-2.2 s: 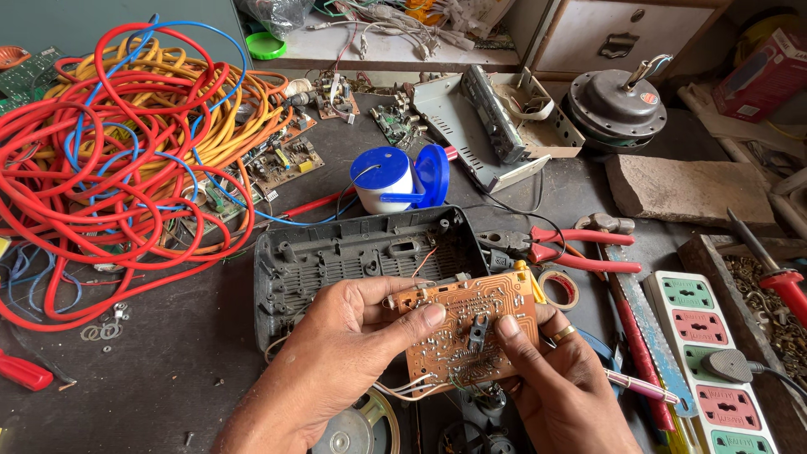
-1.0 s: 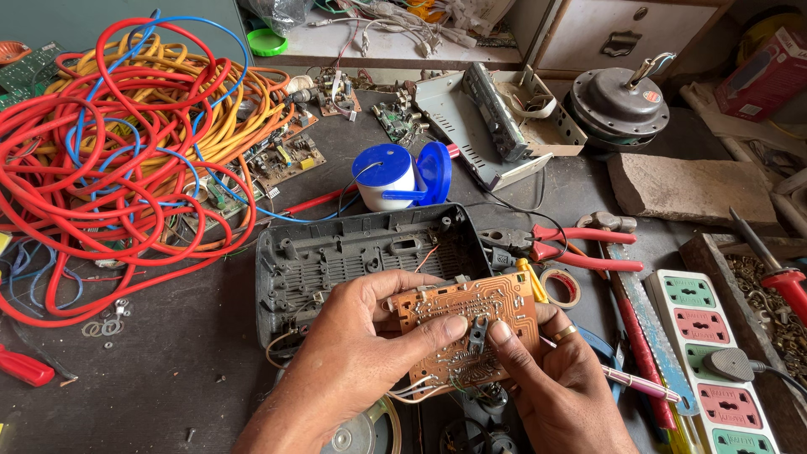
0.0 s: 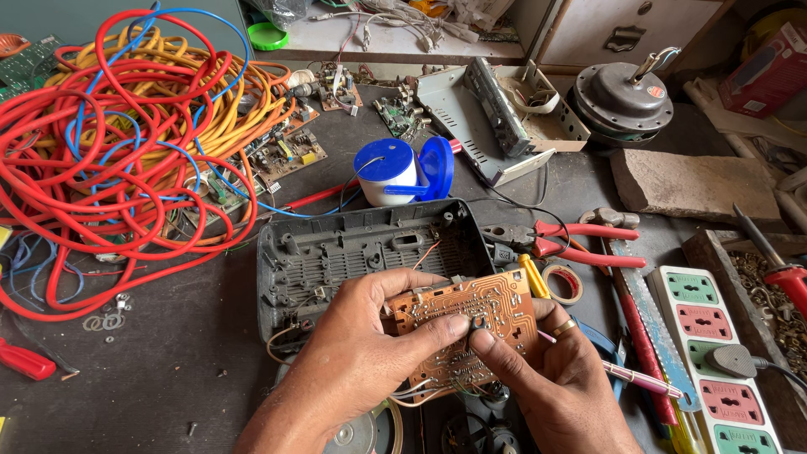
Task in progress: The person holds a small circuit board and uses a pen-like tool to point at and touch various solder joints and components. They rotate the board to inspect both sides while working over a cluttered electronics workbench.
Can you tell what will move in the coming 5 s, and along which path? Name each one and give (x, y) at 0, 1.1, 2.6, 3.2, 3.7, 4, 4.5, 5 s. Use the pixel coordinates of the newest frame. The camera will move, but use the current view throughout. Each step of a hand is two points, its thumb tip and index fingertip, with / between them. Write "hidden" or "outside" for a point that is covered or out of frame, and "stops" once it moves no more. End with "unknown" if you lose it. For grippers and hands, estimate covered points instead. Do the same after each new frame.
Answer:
right hand: (492, 342)/(506, 303) (464, 366)/(495, 318) (465, 369)/(489, 317) (466, 368)/(487, 318) (463, 368)/(487, 318) (463, 368)/(489, 318) (460, 373)/(496, 308) (525, 344)/(514, 307)

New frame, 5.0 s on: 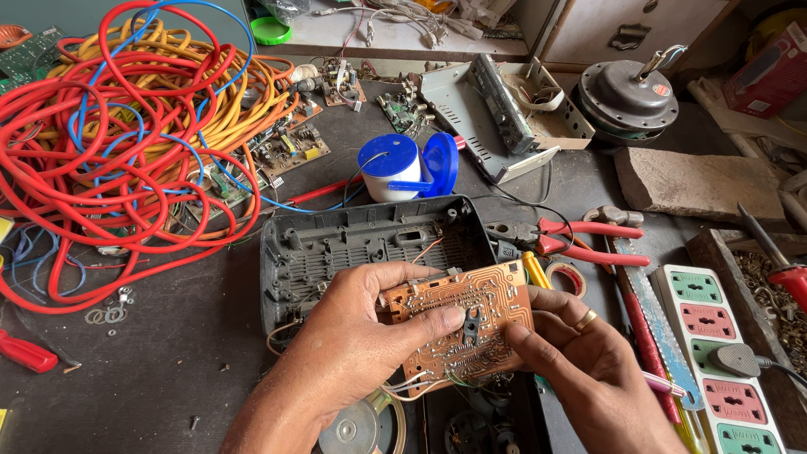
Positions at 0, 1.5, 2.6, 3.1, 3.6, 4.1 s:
right hand: (528, 337)/(517, 301) (517, 333)/(506, 302) (476, 365)/(498, 304) (470, 373)/(496, 301) (552, 330)/(551, 342) (560, 322)/(545, 336)

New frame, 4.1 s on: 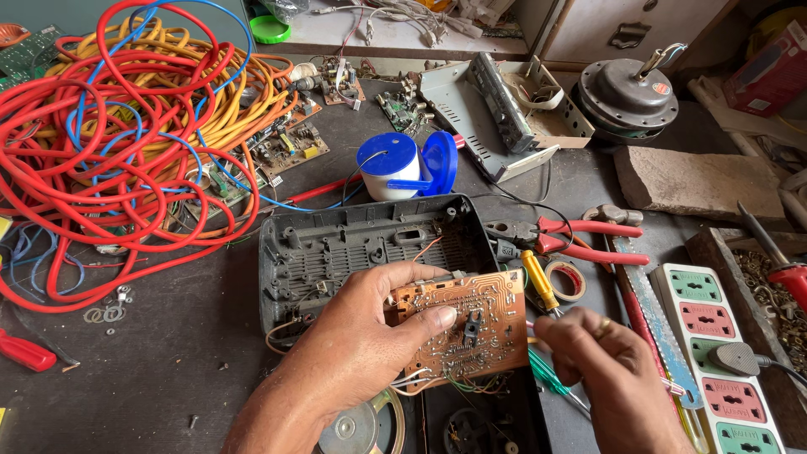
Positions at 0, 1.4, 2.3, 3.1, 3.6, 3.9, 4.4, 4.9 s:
orange-brown circuit board: (462, 328) (468, 331) (465, 323) (465, 325) (473, 316) (480, 315) (473, 308) (473, 305)
left hand: (452, 316)/(452, 283) (458, 319)/(459, 285) (455, 307)/(455, 285) (455, 313)/(457, 287) (460, 304)/(458, 275) (467, 303)/(470, 272) (461, 296)/(461, 267) (464, 291)/(463, 263)
right hand: (560, 321)/(545, 335) (474, 367)/(486, 321) (540, 340)/(534, 313) (529, 345)/(514, 340) (537, 335)/(524, 326) (545, 337)/(537, 311) (502, 401)/(532, 396) (502, 400)/(521, 378)

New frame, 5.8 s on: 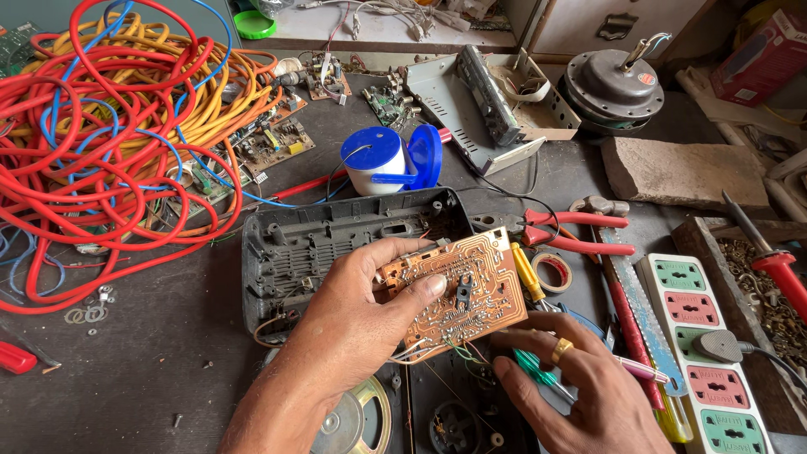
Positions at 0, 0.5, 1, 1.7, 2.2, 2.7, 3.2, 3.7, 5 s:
orange-brown circuit board: (454, 295) (456, 296) (465, 300) (466, 304) (465, 308) (468, 313) (465, 319) stops
left hand: (442, 284)/(442, 254) (447, 282)/(443, 258) (456, 285)/(454, 265) (457, 290)/(455, 269) (453, 293)/(450, 265) (459, 296)/(454, 269) (455, 302)/(454, 272) stops
right hand: (506, 374)/(497, 343) (521, 372)/(520, 340) (446, 405)/(428, 369) (424, 401)/(422, 365) (448, 398)/(432, 368) (528, 313)/(535, 279) (527, 323)/(527, 288) (494, 319)/(512, 280) (469, 353)/(490, 302)

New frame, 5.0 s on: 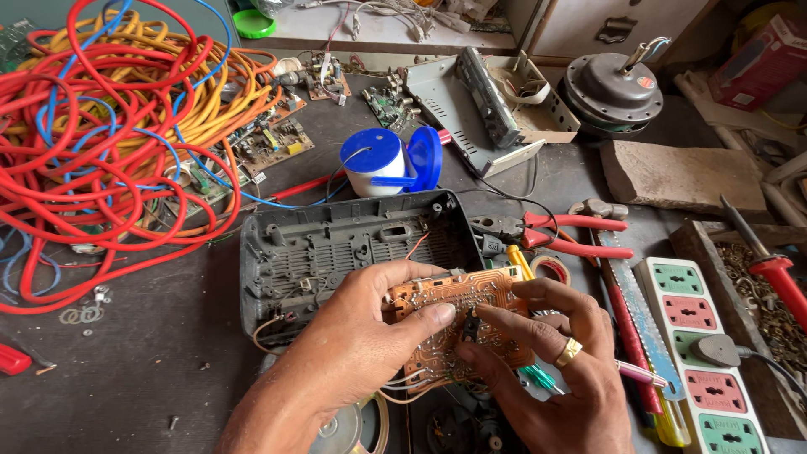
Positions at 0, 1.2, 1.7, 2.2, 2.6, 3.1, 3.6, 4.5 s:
left hand: (452, 309)/(453, 280) (452, 314)/(455, 287) (447, 313)/(452, 286) (455, 324)/(457, 285) (452, 327)/(455, 293) (453, 329)/(453, 291) (450, 334)/(453, 288) (445, 370)/(457, 291)
right hand: (465, 358)/(485, 307) (464, 358)/(485, 311) (464, 357)/(484, 304) (519, 324)/(508, 306) (521, 324)/(508, 308) (512, 319)/(501, 309) stops

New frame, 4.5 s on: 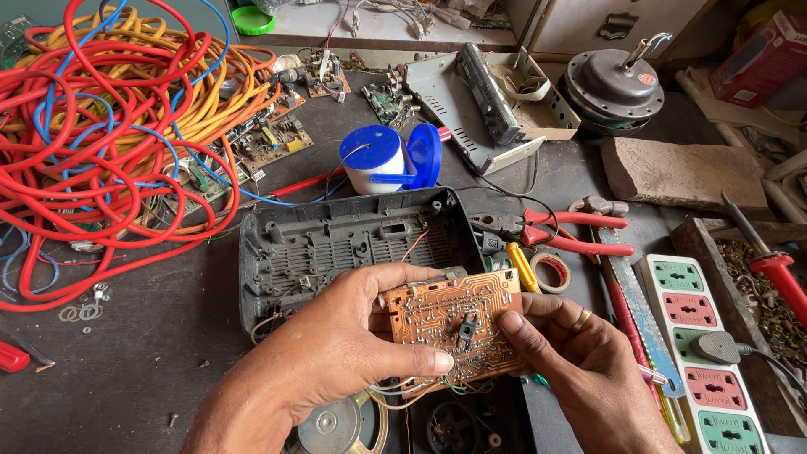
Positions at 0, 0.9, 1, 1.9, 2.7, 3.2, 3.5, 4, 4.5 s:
left hand: (445, 367)/(458, 288) (421, 267)/(446, 295) (406, 262)/(444, 291) (419, 266)/(446, 296) (419, 261)/(452, 296) (418, 261)/(450, 302) stops
right hand: (513, 315)/(503, 309) (521, 312)/(501, 311) (528, 310)/(504, 315) (495, 356)/(528, 297) (468, 367)/(492, 313) (466, 365)/(479, 311) (475, 370)/(484, 318) stops

